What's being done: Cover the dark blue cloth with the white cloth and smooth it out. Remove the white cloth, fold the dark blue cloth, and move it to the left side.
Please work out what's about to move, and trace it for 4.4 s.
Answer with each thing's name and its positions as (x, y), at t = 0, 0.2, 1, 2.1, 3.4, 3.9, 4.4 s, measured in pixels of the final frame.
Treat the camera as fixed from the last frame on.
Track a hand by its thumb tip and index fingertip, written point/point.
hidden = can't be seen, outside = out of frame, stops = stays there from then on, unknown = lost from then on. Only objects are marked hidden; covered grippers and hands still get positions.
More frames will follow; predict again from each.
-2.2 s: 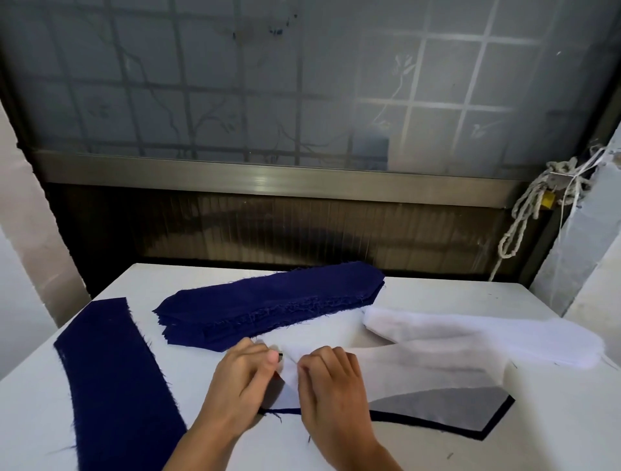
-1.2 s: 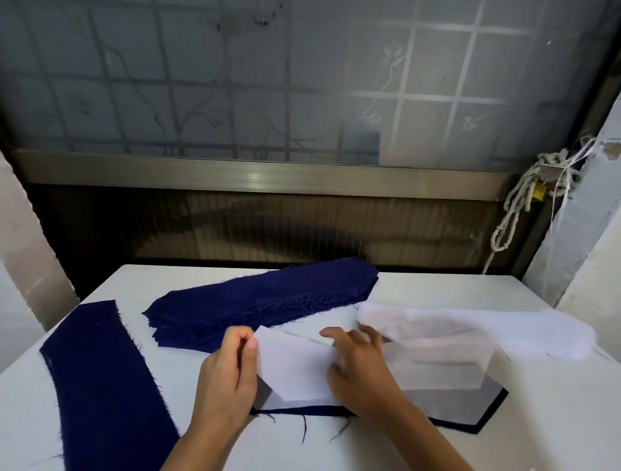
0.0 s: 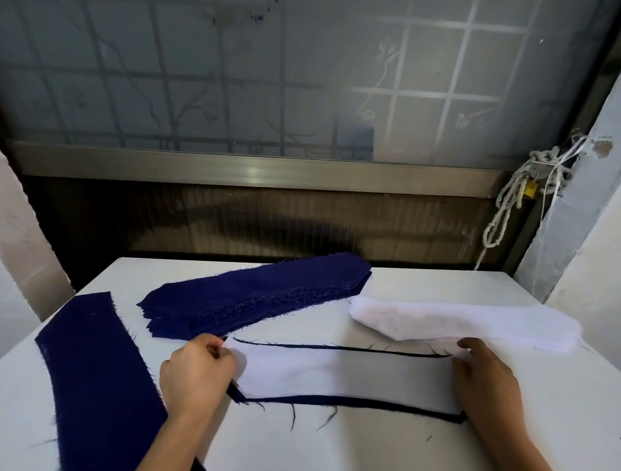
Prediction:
dark blue cloth strip: (257, 286) (257, 286) (262, 283) (266, 281) (310, 344) (344, 347) (348, 374)
left hand: (220, 355)/(227, 349) (217, 355)/(220, 339) (207, 305)/(196, 299) (204, 295)/(194, 273) (198, 320)/(207, 318) (211, 318)/(206, 319) (229, 338)/(222, 344)
right hand: (461, 363)/(459, 346) (463, 363)/(463, 345) (469, 372)/(472, 352) (460, 370)/(463, 355) (384, 349)/(369, 334) (461, 343)/(469, 362) (462, 364)/(478, 388)

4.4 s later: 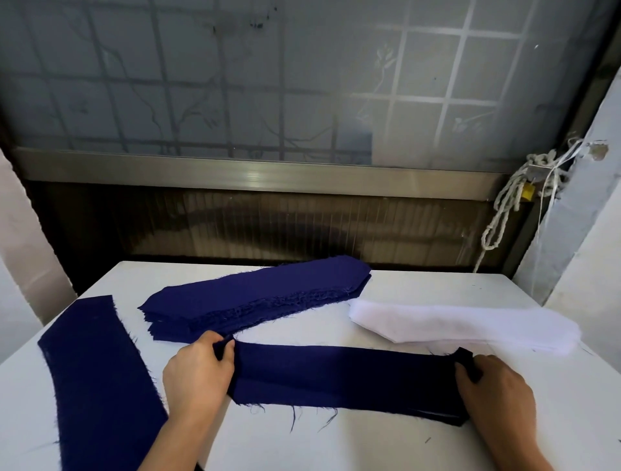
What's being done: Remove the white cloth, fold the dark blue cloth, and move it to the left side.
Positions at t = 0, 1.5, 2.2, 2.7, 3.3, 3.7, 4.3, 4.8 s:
dark blue cloth strip: (347, 377) (339, 378) (145, 422) (132, 423) (131, 431) (151, 419) stops
dark blue cloth strip: (257, 289) (257, 289) (257, 289) (257, 289) (257, 289) (257, 289) (270, 286) (272, 286)
left hand: (229, 340)/(223, 347) (207, 365)/(217, 361) (82, 302)/(65, 295) (105, 327)/(92, 308) (116, 322)/(103, 310) (157, 329)/(130, 316) (200, 297)/(185, 295) (205, 299)/(196, 302)
right hand: (461, 367)/(477, 390) (460, 371)/(454, 342) outside/(200, 452) outside outside (306, 394)/(318, 352) (375, 373)/(383, 380) (378, 372)/(384, 379)

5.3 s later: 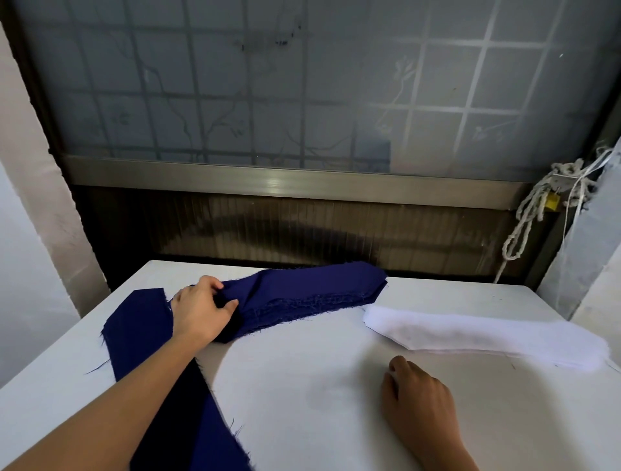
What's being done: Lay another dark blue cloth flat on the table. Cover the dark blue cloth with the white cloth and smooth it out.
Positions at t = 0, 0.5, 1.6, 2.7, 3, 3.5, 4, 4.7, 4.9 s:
dark blue cloth strip: (289, 287) (291, 287) (339, 374) (365, 386) (369, 405) stops
white interfacing strip: (485, 334) (485, 334) (485, 334) (485, 334) (485, 334) (476, 332) (482, 334) (405, 356) (383, 367)
left hand: (237, 298)/(223, 289) (228, 289)/(221, 288) (292, 373)/(280, 365) (257, 343)/(251, 329) (265, 351)/(262, 336) (270, 342)/(267, 346) (269, 341)/(268, 346) (277, 335)/(278, 367) (289, 347)/(286, 364)
right hand: (389, 377)/(397, 386) (389, 376)/(396, 382) (375, 383)/(363, 378) (500, 392)/(498, 366) (442, 340)/(443, 328) (414, 321)/(412, 318) (430, 321)/(427, 326) (351, 357)/(344, 343) (306, 368)/(302, 360)

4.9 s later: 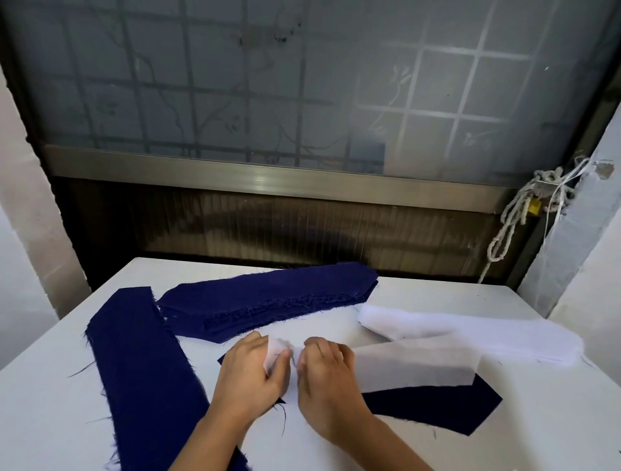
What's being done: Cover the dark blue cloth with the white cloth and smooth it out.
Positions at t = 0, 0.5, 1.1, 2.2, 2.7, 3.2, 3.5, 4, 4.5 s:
white interfacing strip: (383, 365) (366, 365) (365, 373) stops
white interfacing strip: (480, 333) (480, 333) (480, 333) (480, 333) (480, 333) (480, 333) (480, 333) (480, 333) (466, 331)
left hand: (286, 346)/(283, 364) (270, 346)/(256, 368) (266, 342)/(253, 365) (250, 337)/(251, 352) (254, 346)/(252, 362) (255, 340)/(247, 357) (254, 341)/(247, 349) (254, 344)/(250, 342) (256, 342)/(254, 345)
right hand: (303, 367)/(299, 360) (394, 367)/(381, 338) (474, 381)/(478, 351) (490, 375)/(496, 360) (489, 386)/(489, 372) (495, 381)/(492, 370) (495, 385)/(492, 373) (410, 321)/(407, 316) (408, 320)/(405, 325)

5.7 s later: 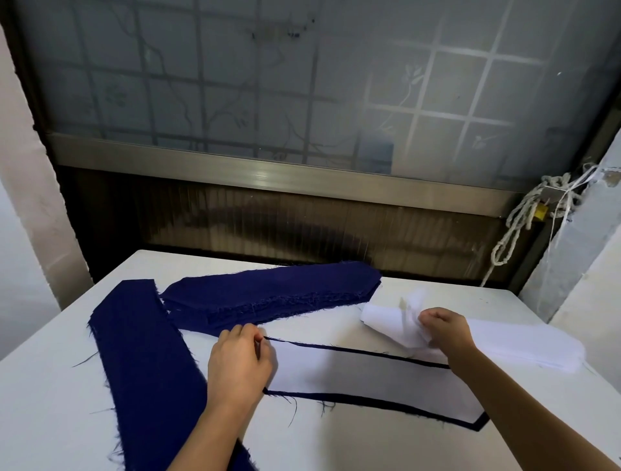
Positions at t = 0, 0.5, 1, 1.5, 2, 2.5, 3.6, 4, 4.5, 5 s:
white interfacing strip: (485, 337) (486, 338) (486, 337) (488, 336) (491, 337) (396, 364) (362, 358) (371, 364) (369, 377) (369, 378)
left hand: (262, 336)/(263, 341) (263, 337)/(264, 341) (261, 338)/(263, 342) (261, 338)/(263, 341) (263, 338)/(266, 340) (274, 325)/(294, 354) (264, 326)/(257, 322) (255, 321)/(252, 325) (258, 336)/(255, 345) (240, 360)/(249, 340)
right hand: (424, 321)/(420, 329) (415, 328)/(415, 341) (432, 318)/(427, 322) (440, 321)/(430, 317) (425, 326)/(423, 300) (309, 362)/(315, 321) (444, 361)/(429, 338) (491, 367)/(500, 347) (480, 383)/(484, 366) (491, 399)/(491, 373)

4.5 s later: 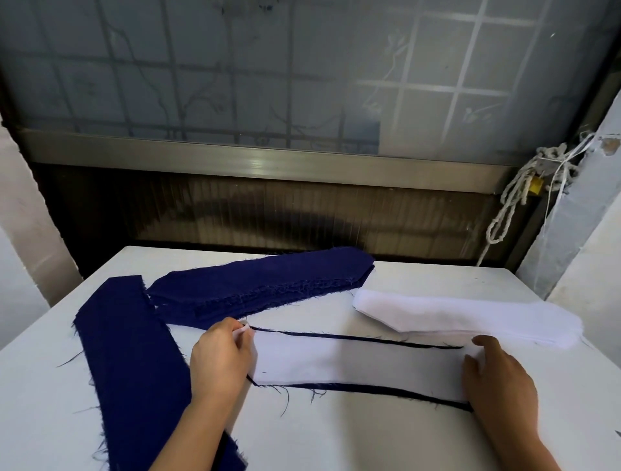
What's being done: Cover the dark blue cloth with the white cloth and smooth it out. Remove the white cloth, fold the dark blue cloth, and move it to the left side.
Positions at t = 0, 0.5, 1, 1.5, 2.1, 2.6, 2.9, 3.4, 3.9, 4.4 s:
dark blue cloth strip: (261, 275) (261, 275) (271, 276) (272, 275) (271, 277) (272, 275) (272, 275) (271, 276) (286, 272) (287, 278)
left hand: (246, 327)/(243, 336) (229, 352)/(237, 331) (192, 284)/(181, 287) (203, 285)/(201, 291) (175, 281)/(168, 288) (181, 287)/(167, 281) (180, 279)/(173, 272) (171, 275)/(169, 268) (253, 298)/(246, 305) (262, 335)/(275, 324)
right hand: (473, 363)/(477, 346) (484, 379)/(485, 353) (478, 381)/(478, 357) (476, 379)/(475, 357) (469, 375)/(472, 359) (466, 372)/(470, 357) (468, 376)/(472, 361) (469, 374)/(472, 360) (467, 374)/(473, 362) (348, 354)/(345, 321)

